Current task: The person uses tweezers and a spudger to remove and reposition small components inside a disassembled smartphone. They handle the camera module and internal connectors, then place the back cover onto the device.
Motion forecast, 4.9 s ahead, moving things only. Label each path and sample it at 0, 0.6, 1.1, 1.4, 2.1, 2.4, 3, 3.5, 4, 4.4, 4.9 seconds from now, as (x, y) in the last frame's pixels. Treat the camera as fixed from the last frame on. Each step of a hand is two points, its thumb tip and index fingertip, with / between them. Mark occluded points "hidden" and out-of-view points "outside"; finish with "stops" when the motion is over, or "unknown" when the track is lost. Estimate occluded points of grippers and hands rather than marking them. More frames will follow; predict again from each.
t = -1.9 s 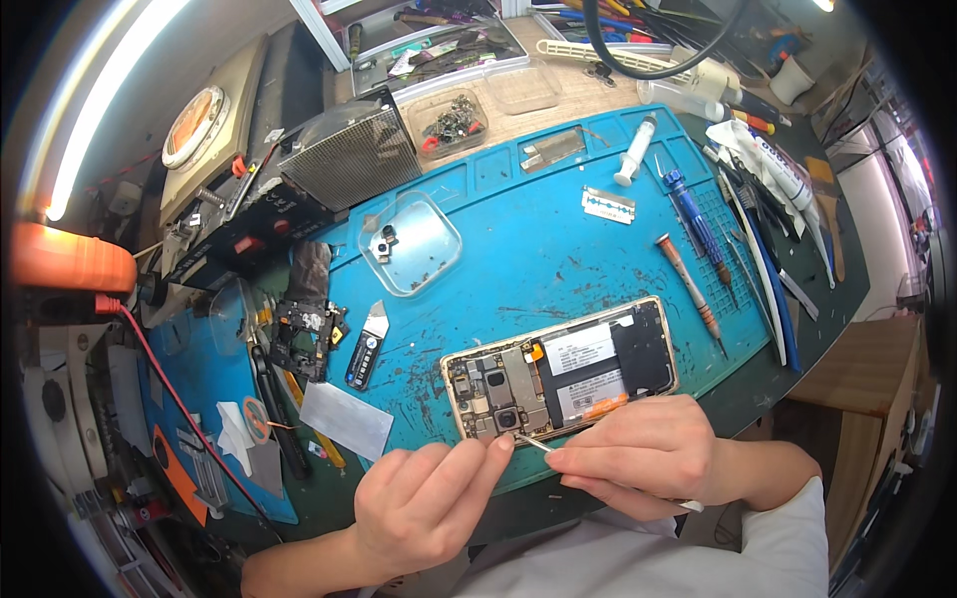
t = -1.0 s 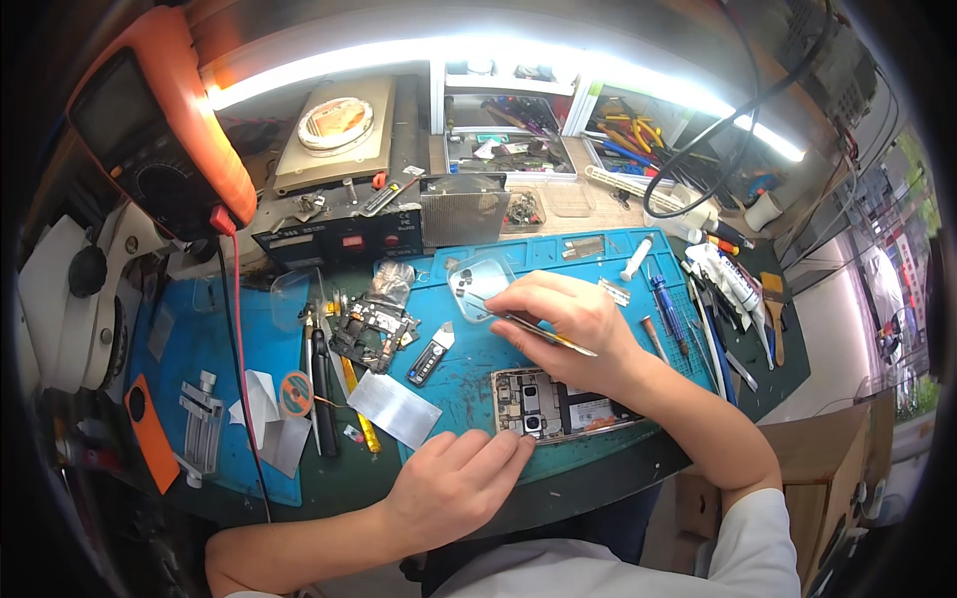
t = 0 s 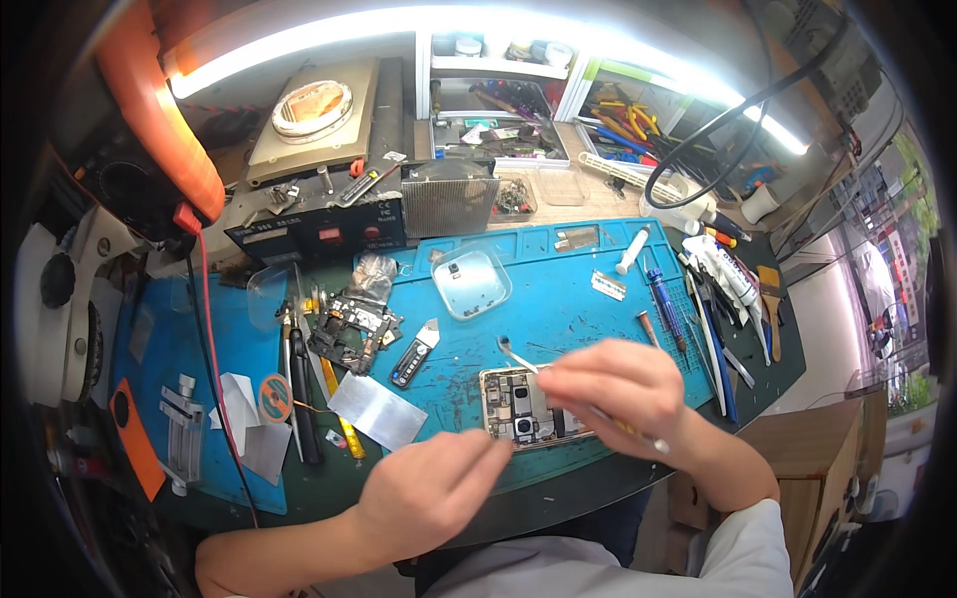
metal tweezers with yellow band: (586, 401) (575, 466) (574, 465) (576, 466) (577, 468) (574, 468) (574, 473) stops
small round-lens camera module: (504, 342) (505, 415) stops
left hand: (479, 467)/(502, 445) (472, 446)/(481, 428) (473, 451)/(487, 426) (470, 456)/(491, 432) (461, 462)/(494, 432) stops
right hand: (552, 399)/(542, 377) (545, 468)/(537, 447) stops

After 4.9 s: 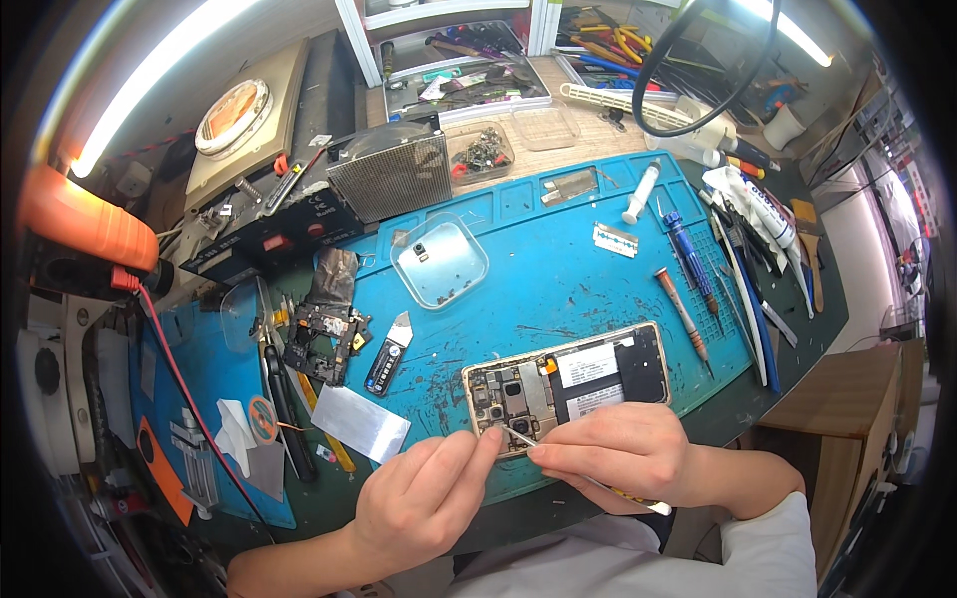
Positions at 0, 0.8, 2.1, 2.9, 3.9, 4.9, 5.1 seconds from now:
metal tweezers with yellow band: (585, 475) (585, 475) (533, 271) (519, 259) (506, 284) (535, 321) (547, 329)
small square black camera module: (419, 250) (419, 250) (419, 250) (419, 250) (413, 252) (429, 381) (445, 374)
left hand: (466, 469)/(490, 430) (468, 469)/(489, 427) (471, 467)/(498, 423) (479, 458)/(499, 426) (477, 437)/(491, 417) (429, 386)/(427, 346) (435, 390)/(432, 370)
right hand: (558, 467)/(538, 451) (551, 464)/(537, 451) (480, 287)/(477, 255) (466, 270)/(462, 249) (470, 286)/(454, 263) (463, 365)/(467, 356) (477, 371)/(478, 363)

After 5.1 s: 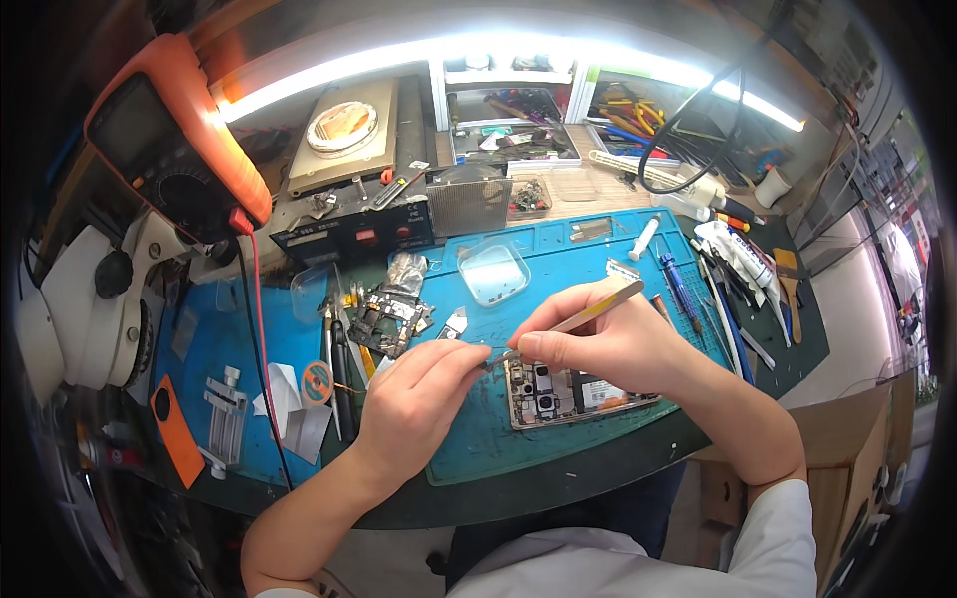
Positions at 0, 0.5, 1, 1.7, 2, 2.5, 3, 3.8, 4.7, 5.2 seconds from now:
metal tweezers with yellow band: (574, 320) (544, 347) (542, 425) (533, 441) (653, 420) (574, 451) (556, 452) stops
small square black camera module: (490, 356) (495, 372) hidden hidden hidden hidden (511, 411) stops
left hand: (476, 374)/(481, 351) (493, 384)/(488, 365) (486, 384)/(489, 352) (486, 382)/(494, 350) (489, 407)/(506, 380) (476, 430)/(508, 393) (471, 428)/(507, 392) (463, 427)/(501, 397) (470, 431)/(500, 401) (475, 440)/(498, 409)
right hand: (524, 344)/(520, 346) (504, 376)/(511, 367) (541, 406)/(538, 395) (547, 415)/(538, 400) (594, 408)/(586, 384) (548, 462)/(549, 421) (552, 462)/(543, 439) stops

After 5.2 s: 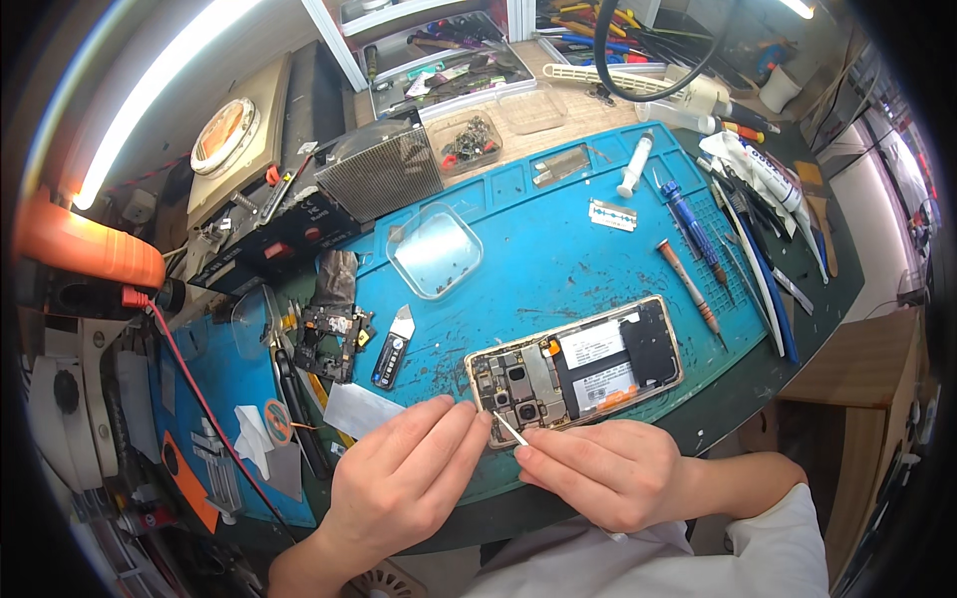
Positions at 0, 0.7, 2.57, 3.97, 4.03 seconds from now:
metal tweezers with yellow band: (552, 469) (549, 467) (607, 350) (636, 361) (644, 362)
left hand: (456, 455)/(475, 419) (456, 455)/(480, 418) (484, 403)/(485, 357) (527, 343)/(519, 330) (525, 341)/(520, 328)
right hand: (542, 470)/(531, 451) (544, 472)/(530, 453) (576, 379)/(557, 335) (593, 380)/(585, 320) (602, 375)/(593, 319)

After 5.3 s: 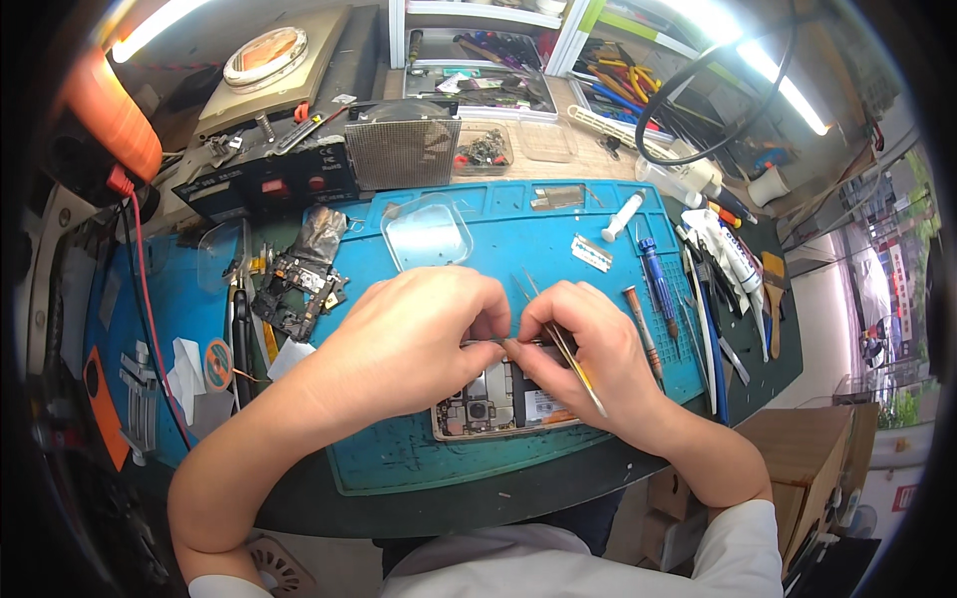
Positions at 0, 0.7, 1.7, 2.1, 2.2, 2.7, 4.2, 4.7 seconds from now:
metal tweezers with yellow band: (565, 348) (556, 347) (548, 337) (554, 338) (552, 338) (543, 341) (589, 377) (576, 380)
left hand: (488, 350)/(485, 333) (484, 353)/(472, 334) (455, 358)/(495, 315) (438, 377)/(526, 314) (450, 382)/(535, 318) (462, 386)/(542, 338) (455, 449)/(487, 359) (453, 441)/(485, 362)
right hand: (517, 350)/(532, 334) (517, 352)/(525, 331) (510, 353)/(523, 328) (512, 352)/(527, 327) (512, 350)/(527, 326) (512, 348)/(526, 328) (539, 382)/(539, 366) (530, 383)/(525, 368)

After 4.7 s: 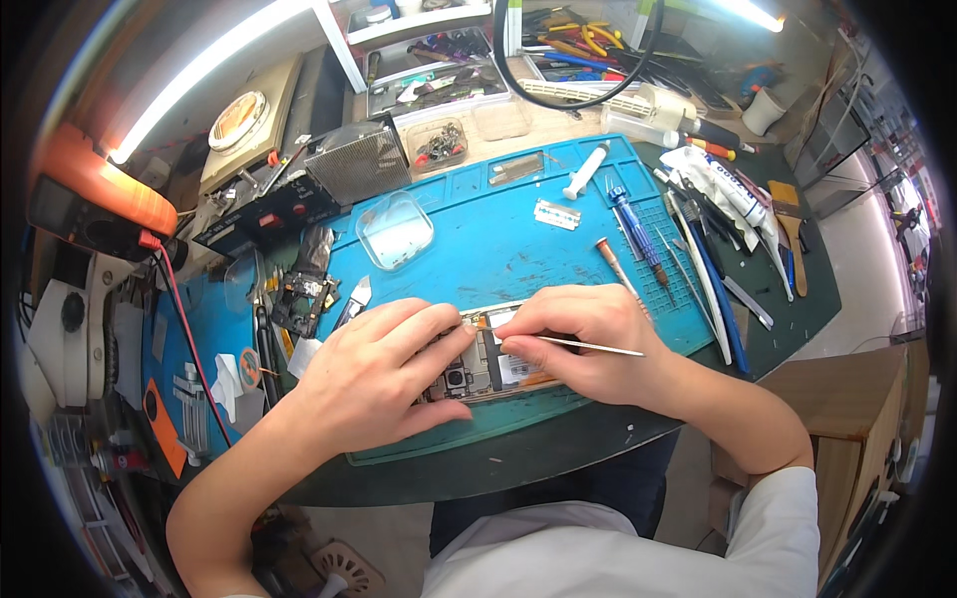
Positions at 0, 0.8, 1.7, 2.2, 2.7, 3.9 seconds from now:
metal tweezers with yellow band: (571, 342) (677, 270) (633, 248) (633, 248) hidden hidden
black motherboard cover with foil flap: (305, 287) (305, 287) (305, 287) (302, 267) (469, 332) (476, 319)
left hand: (455, 412)/(468, 333) (355, 466)/(345, 452) (324, 314)/(288, 278) (321, 301)/(262, 246) (419, 372)/(408, 272) (359, 304)/(318, 212)
right hand: (512, 348)/(505, 333) (700, 253)/(673, 221) (660, 323)/(655, 299) (666, 324)/(660, 297) (641, 269)/(622, 225) (508, 347)/(463, 268)

